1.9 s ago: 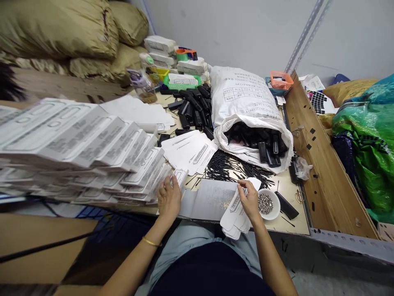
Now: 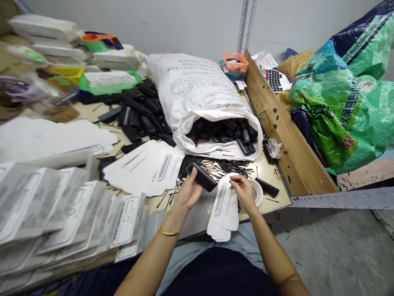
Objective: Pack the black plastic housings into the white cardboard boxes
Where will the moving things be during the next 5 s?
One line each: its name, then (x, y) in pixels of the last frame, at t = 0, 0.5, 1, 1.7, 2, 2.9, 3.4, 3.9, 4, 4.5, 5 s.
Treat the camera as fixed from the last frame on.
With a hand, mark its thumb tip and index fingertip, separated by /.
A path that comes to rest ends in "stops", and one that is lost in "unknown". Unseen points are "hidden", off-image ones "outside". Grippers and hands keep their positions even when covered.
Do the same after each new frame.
black plastic housing: (202, 177) (216, 195) (206, 181) (206, 182) (208, 184) (199, 196) (188, 182) (207, 171) (200, 188) (203, 190) (208, 181)
left hand: (196, 167)/(200, 164) (218, 201)/(217, 189) (207, 180)/(208, 171) (209, 181)/(209, 171) (210, 183)/(211, 174) (199, 198)/(195, 189) (193, 184)/(194, 176) (168, 195)/(177, 190) (146, 199)/(156, 191) (186, 190)/(196, 185) (194, 198)/(190, 180)
right hand: (232, 182)/(231, 179) (226, 181)/(227, 178) (227, 183)/(225, 183) (229, 183)/(226, 185) (229, 185)/(227, 187) (236, 186)/(234, 184) (227, 181)/(228, 176) (200, 187)/(205, 180) (190, 201)/(194, 197) (210, 176)/(215, 174) (210, 181)/(215, 175)

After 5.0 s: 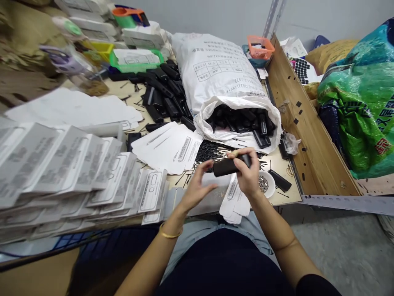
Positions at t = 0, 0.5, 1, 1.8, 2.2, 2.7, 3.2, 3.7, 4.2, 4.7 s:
black plastic housing: (231, 165) (219, 165) (223, 157) (223, 157) (223, 157) (215, 158) (220, 154) (212, 168) (220, 167) hidden
white cardboard box: hidden (232, 191) (231, 189) (227, 196) (222, 197) (200, 171) (207, 175) (212, 164) (221, 165) (223, 173)
left hand: (214, 179)/(210, 162) (221, 175)/(217, 159) (241, 180)/(241, 171) (236, 176)/(221, 159) (226, 173)/(217, 157) (207, 175)/(196, 165) (214, 174)/(208, 160) (221, 169)/(207, 153) (229, 171)/(222, 159) (230, 176)/(219, 159)
right hand: (231, 165)/(235, 160) (228, 166)/(230, 159) (246, 167)/(249, 169) (236, 163)/(235, 166) (234, 167)/(232, 166) (220, 157)/(216, 154) (225, 154)/(227, 145) (231, 158)/(230, 159) (230, 160)/(230, 154) (227, 168)/(223, 165)

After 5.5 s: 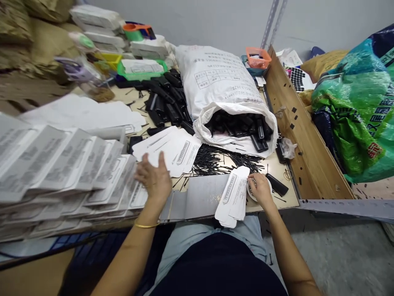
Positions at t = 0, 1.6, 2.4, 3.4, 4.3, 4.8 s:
black plastic housing: hidden hidden (221, 144) (227, 170) (225, 170) (214, 166)
left hand: (174, 168)/(168, 154) (238, 121)/(236, 121) (224, 150)/(220, 139) (223, 163)/(226, 162) (221, 167)/(226, 163) (216, 171)/(215, 163)
right hand: (251, 179)/(248, 179) (258, 173)/(255, 174) (257, 187)/(254, 187) (250, 180)/(251, 180) (242, 177)/(241, 177) (245, 180)/(243, 177)

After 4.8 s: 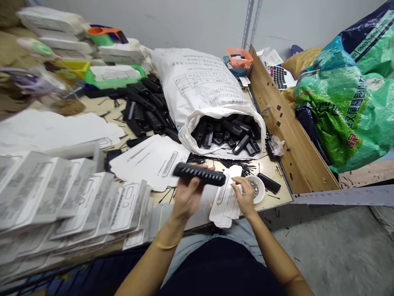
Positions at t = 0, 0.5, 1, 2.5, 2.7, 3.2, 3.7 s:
black plastic housing: (199, 174) (207, 171) (209, 163) (210, 163) (216, 169) (220, 149) (194, 162)
white cardboard box: (222, 197) (222, 197) (218, 192) (193, 177) (194, 176) (200, 175) (192, 183)
left hand: (203, 179)/(202, 170) (213, 169)/(203, 155) (225, 180)/(223, 165) (200, 182)/(188, 168) (201, 183)/(192, 169) (202, 183)/(197, 166) (202, 177)/(188, 164)
right hand: (236, 183)/(233, 180) (236, 177)/(236, 175) (233, 165)/(234, 164) (211, 171)/(209, 172) (219, 171)/(214, 171) (219, 152)/(221, 136) (188, 168)/(189, 154)

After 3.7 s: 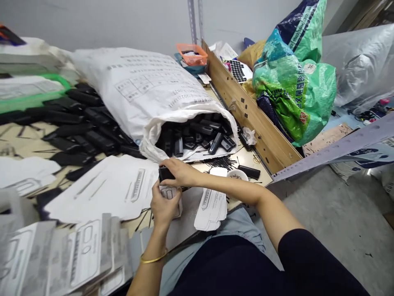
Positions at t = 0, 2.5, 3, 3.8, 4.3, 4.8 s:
black plastic housing: (166, 174) (180, 182) (183, 183) hidden hidden hidden
white cardboard box: (171, 197) (183, 185) (186, 184) (193, 186) (71, 239) (71, 239)
stack of flat white box blanks: (212, 204) (212, 204) (212, 204) (212, 204) (212, 204) (209, 195)
left hand: (181, 187)/(161, 179) (190, 186)/(177, 173) (193, 188)/(182, 174) (197, 188)/(185, 177) (149, 201)/(140, 189) (200, 163)/(193, 159)
right hand: (160, 183)/(158, 168) (188, 163)/(189, 168) (189, 176)/(188, 164) (193, 189)/(189, 181) (233, 182)/(231, 181) (234, 182)/(232, 185)

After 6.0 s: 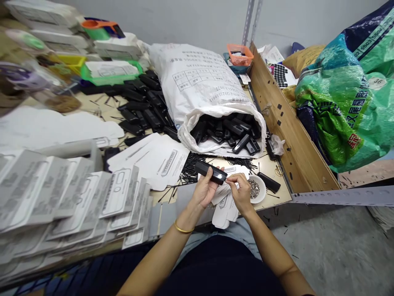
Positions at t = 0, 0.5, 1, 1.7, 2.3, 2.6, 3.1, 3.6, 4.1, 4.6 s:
black plastic housing: (211, 172) (210, 173) (210, 172) (189, 171) (189, 171) (204, 184) (202, 169) (209, 166) stops
white cardboard box: hidden hidden hidden hidden hidden (228, 192) (228, 192) (221, 195) (224, 200) (223, 203)
stack of flat white box blanks: (227, 201) (227, 201) (227, 201) (223, 198) (226, 200) (225, 198) (216, 207) stops
left hand: (213, 167)/(213, 166) (212, 168)/(213, 166) (215, 169)/(213, 167) (189, 166)/(193, 163) (190, 165)/(190, 163) (205, 184)/(200, 177) (210, 170)/(207, 167) (225, 181)/(224, 168) (228, 181)/(224, 168) (226, 185)/(210, 167)
right hand: (229, 180)/(227, 182) (229, 181)/(227, 183) (228, 183)/(227, 183) (211, 185)/(210, 176) (221, 197)/(219, 200) (231, 185)/(228, 183) (239, 180)/(236, 171) (232, 169)/(235, 169) (229, 171)/(227, 173) (222, 168)/(222, 172)

